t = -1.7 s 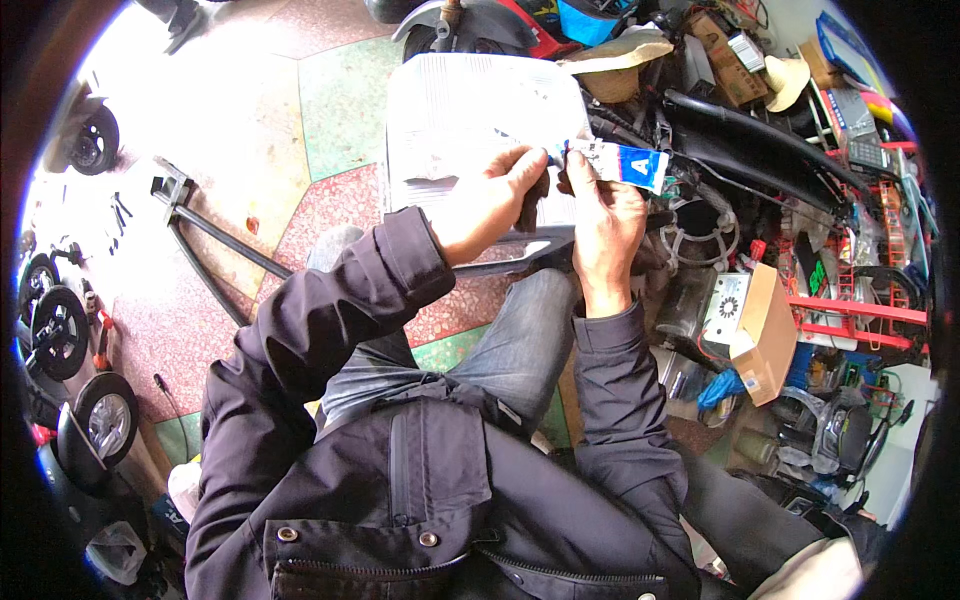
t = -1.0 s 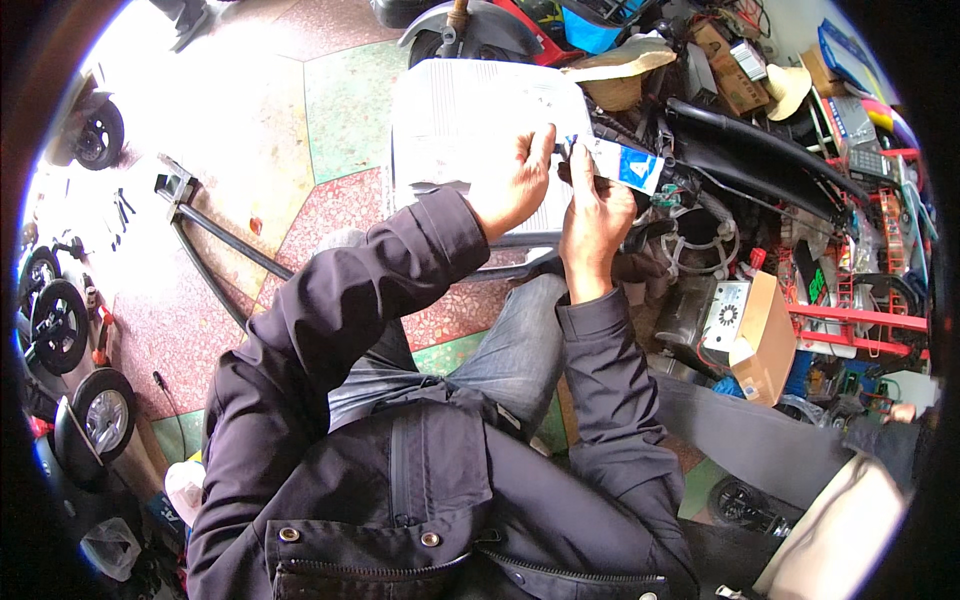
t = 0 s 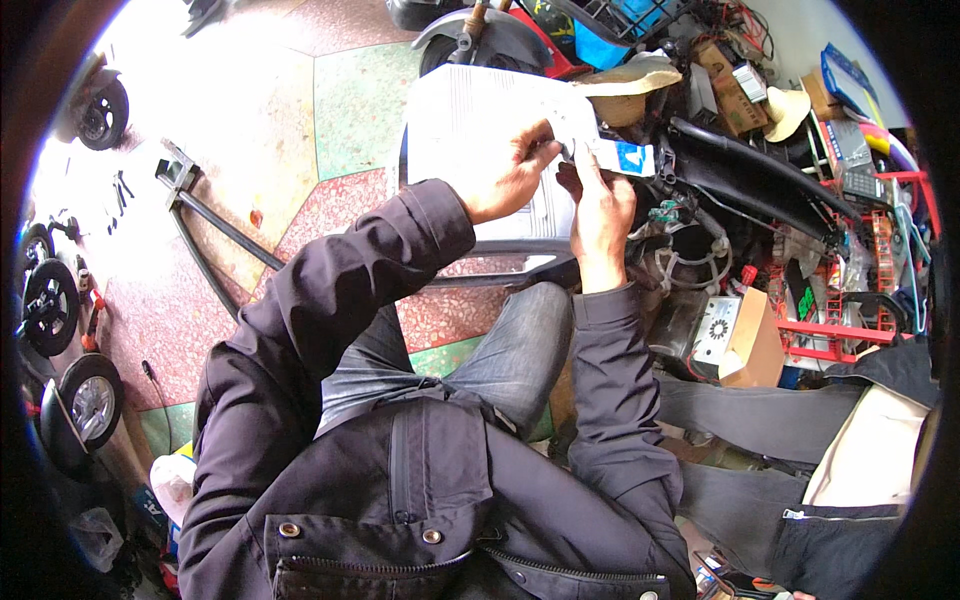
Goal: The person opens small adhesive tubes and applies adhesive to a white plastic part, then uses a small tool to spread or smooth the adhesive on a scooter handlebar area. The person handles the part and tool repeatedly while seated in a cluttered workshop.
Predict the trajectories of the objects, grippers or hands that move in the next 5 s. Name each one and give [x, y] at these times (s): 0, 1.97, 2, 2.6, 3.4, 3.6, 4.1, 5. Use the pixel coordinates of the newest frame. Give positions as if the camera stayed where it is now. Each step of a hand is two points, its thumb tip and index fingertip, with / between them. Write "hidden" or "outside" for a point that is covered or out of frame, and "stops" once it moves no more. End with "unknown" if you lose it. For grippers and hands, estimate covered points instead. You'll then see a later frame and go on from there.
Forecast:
blue and white adhesive tube A: [615, 156] [631, 134] [631, 134] [632, 130] [623, 122] [622, 124] [614, 125] [615, 127]
left hand: [557, 144]/[553, 146] [519, 121]/[526, 98] [514, 123]/[524, 96] [505, 94]/[504, 94] [506, 96]/[506, 91] [508, 96]/[507, 94] [507, 97]/[507, 97] [516, 110]/[520, 102]
right hand: [582, 149]/[572, 145] [601, 122]/[596, 123] [602, 120]/[596, 122] [605, 122]/[599, 123] [591, 133]/[602, 132] stops

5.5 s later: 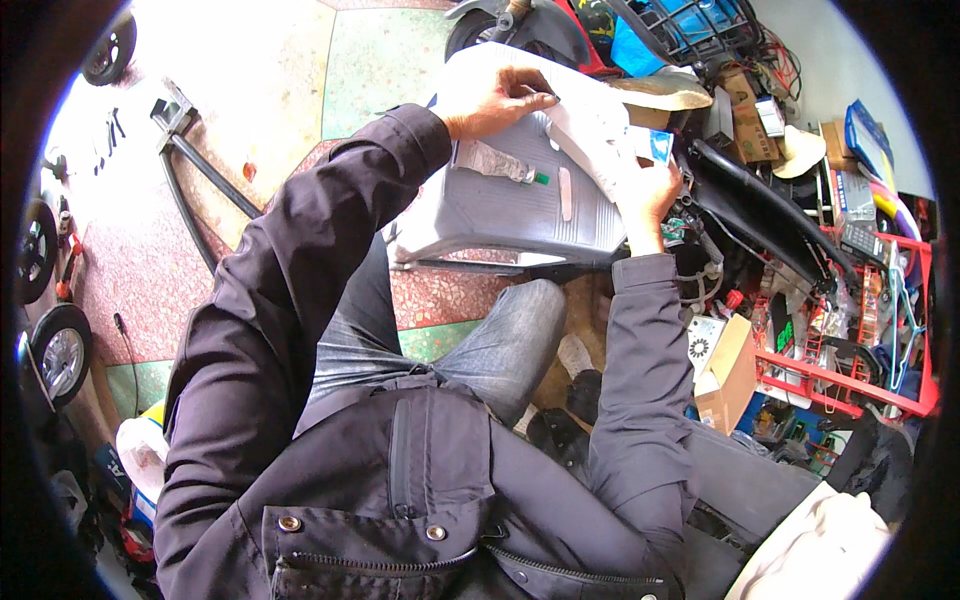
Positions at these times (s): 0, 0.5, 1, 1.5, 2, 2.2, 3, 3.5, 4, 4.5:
blue and white adhesive tube A: [648, 142] [646, 144] [644, 145] [641, 153] [639, 163] [680, 171] [654, 203] [637, 209] [619, 227] [613, 192]
small blue tube cap: hidden hidden hidden hidden hidden hidden [567, 152] [566, 166] [560, 186] [543, 159]
left hand: [557, 104]/[558, 99] [555, 104]/[557, 97] [555, 102]/[557, 97] [559, 105]/[558, 97] [554, 104]/[556, 96] [551, 104]/[556, 99] [564, 170]/[569, 159] [566, 184]/[565, 176] [539, 200]/[563, 189] [532, 168]/[524, 166]
right hand: [625, 141]/[632, 137] [622, 139]/[633, 138] [626, 144]/[632, 139] [624, 152]/[632, 142] [629, 157]/[637, 142] [652, 153]/[651, 151] [607, 180]/[613, 162] [595, 189]/[609, 173] [574, 206]/[582, 196] [568, 174]/[581, 160]

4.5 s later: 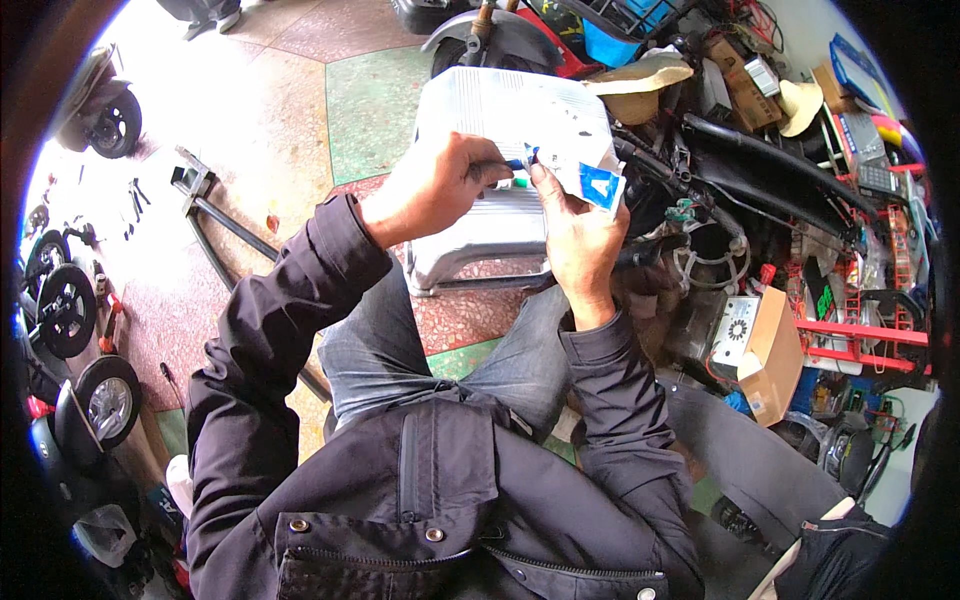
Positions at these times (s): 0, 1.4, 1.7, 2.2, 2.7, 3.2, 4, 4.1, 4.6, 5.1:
blue and white adhesive tube A: [578, 177] [473, 114] stops
small blue tube cap: [514, 163] [484, 145] stops
green and white adhesive tube B: [478, 177] [478, 177] [479, 183] [476, 195] [554, 180] [605, 211] [597, 217] [602, 217] [607, 217] [610, 209]
small green tube cap: [521, 183] hidden hidden [502, 239] [535, 241] [549, 204] [556, 207] hidden hidden hidden
left hand: [501, 174]/[497, 173] [427, 148]/[446, 155] [414, 153]/[441, 161] [464, 190]/[464, 188] [466, 166]/[483, 165] [507, 200]/[507, 204] [559, 210]/[553, 220] [562, 202]/[546, 225] [562, 194]/[558, 213] [560, 186]/[563, 205]
right hand: [534, 171]/[546, 155] [490, 192]/[490, 164] [503, 204]/[498, 182] [499, 215]/[487, 207] [559, 205]/[544, 197] [588, 209]/[574, 200] [580, 208]/[570, 200] [585, 206]/[576, 199] [584, 205]/[579, 197] [588, 197]/[581, 193]

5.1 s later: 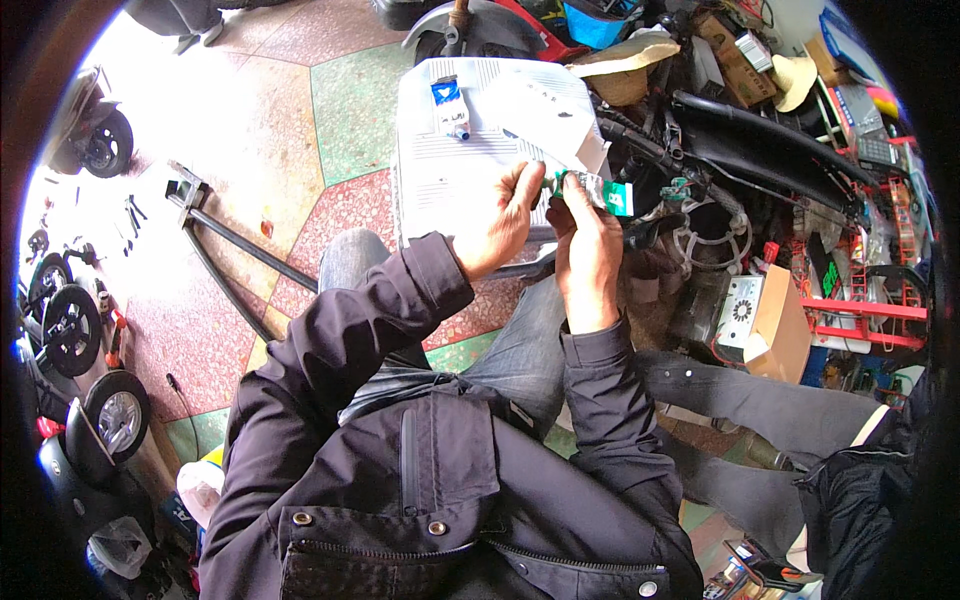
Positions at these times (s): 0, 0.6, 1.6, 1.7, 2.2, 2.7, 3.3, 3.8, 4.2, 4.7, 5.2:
green and white adhesive tube B: [597, 192] [624, 155] [623, 108] [622, 108] [637, 112] [633, 106] [630, 103] [621, 101] stops
left hand: [542, 172]/[547, 191] [540, 158]/[531, 163] [545, 168]/[545, 148] [546, 169]/[545, 149] [546, 170]/[546, 151] [547, 163]/[551, 145] [552, 164]/[546, 154] [554, 163]/[555, 146] [554, 163]/[552, 147] [556, 176]/[544, 164] [551, 183]/[545, 163]
right hand: [572, 181]/[566, 177] [597, 141]/[591, 141] [591, 104]/[601, 110] [590, 103]/[599, 110] [607, 103]/[603, 102] [599, 107]/[596, 100] [594, 103]/[595, 99] [582, 104]/[587, 103] [578, 102]/[583, 100] [579, 107]/[583, 102] [583, 104]/[590, 112]

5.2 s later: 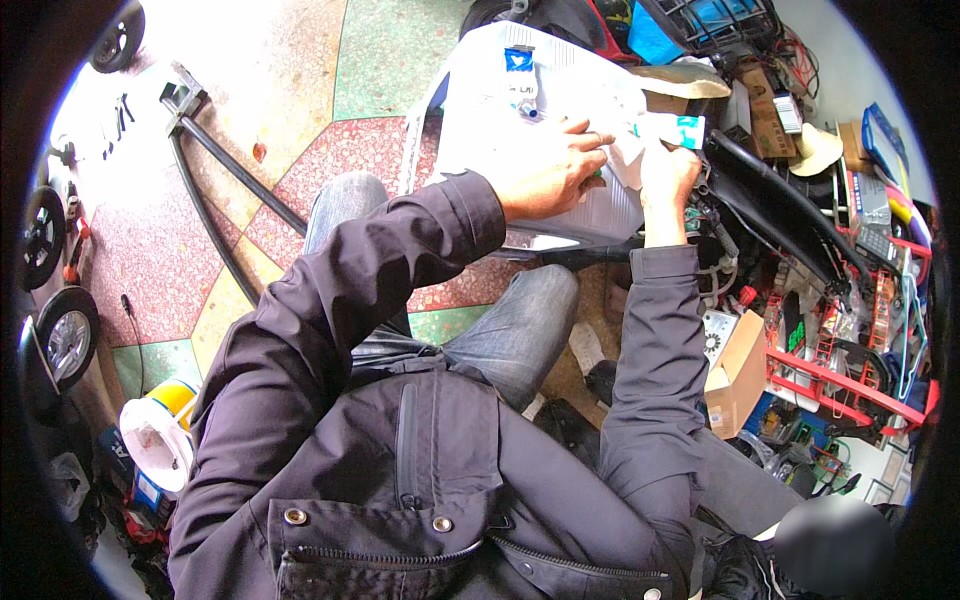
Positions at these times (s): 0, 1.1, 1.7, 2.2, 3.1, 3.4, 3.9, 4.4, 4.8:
green and white adhesive tube B: [669, 129] [693, 144] [659, 188] [649, 188] [635, 209] [622, 205] [579, 169] [525, 163] [534, 171]
small green tube cap: [597, 174] [603, 175] [588, 153] [582, 169] [571, 197] [555, 187] [513, 158] [477, 117] [486, 113]
left hand: [593, 183]/[593, 162] [603, 180]/[599, 166] [579, 143]/[588, 170] [584, 150]/[585, 181] [558, 200]/[563, 200] [531, 192]/[542, 188] [495, 167]/[502, 153] [464, 112]/[477, 108] [468, 109]/[485, 97]
right hand: [640, 117]/[641, 125] [664, 131]/[668, 134] [639, 163]/[628, 152] [623, 162]/[619, 153] [596, 193]/[603, 177] [580, 182]/[584, 174] [541, 153]/[534, 156] [560, 209]/[564, 198] [571, 175]/[583, 180]

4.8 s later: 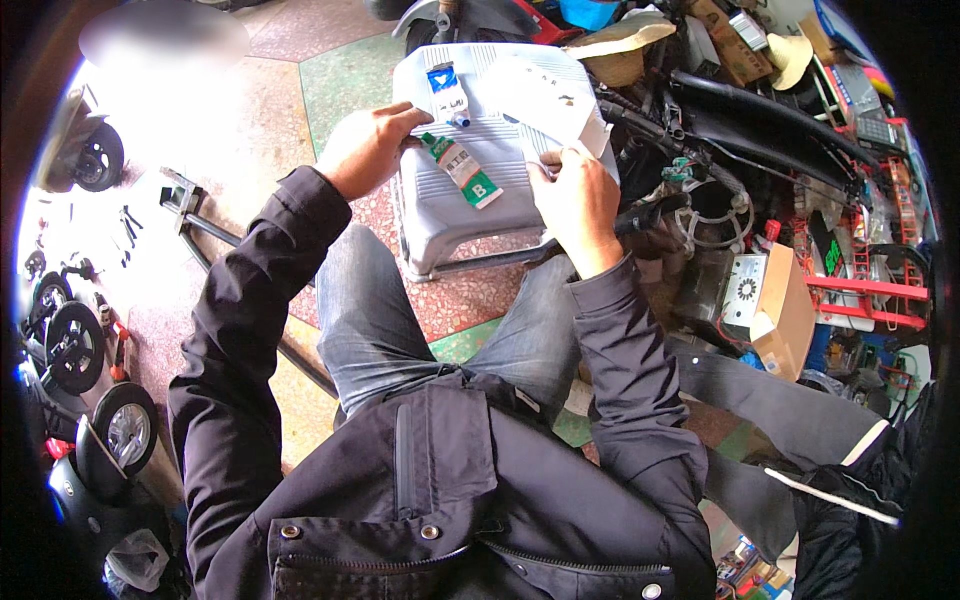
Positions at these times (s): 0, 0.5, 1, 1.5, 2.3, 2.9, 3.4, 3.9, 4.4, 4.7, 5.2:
small white cardboard box: [550, 103] [550, 103] [550, 103] [550, 103] [557, 104] [573, 167] stops
small flat plastic spatula: [531, 156] [550, 186] [599, 204] [651, 205] [658, 240] [654, 184] [617, 160] [606, 159] [593, 159] [595, 152] [584, 152]
left hand: [416, 139]/[426, 123] [527, 159]/[520, 155] [535, 146]/[535, 151] [586, 211]/[580, 201] [511, 112]/[559, 51] [575, 205]/[546, 136] stops
right hand: [532, 166]/[547, 167] [547, 182]/[544, 181] [571, 189]/[562, 188] [614, 189]/[608, 181] [623, 221]/[608, 228] [631, 179]/[632, 172] [610, 153]/[613, 142] [599, 152]/[606, 147] [594, 150]/[603, 146] [594, 145]/[603, 140] [587, 145]/[596, 137]

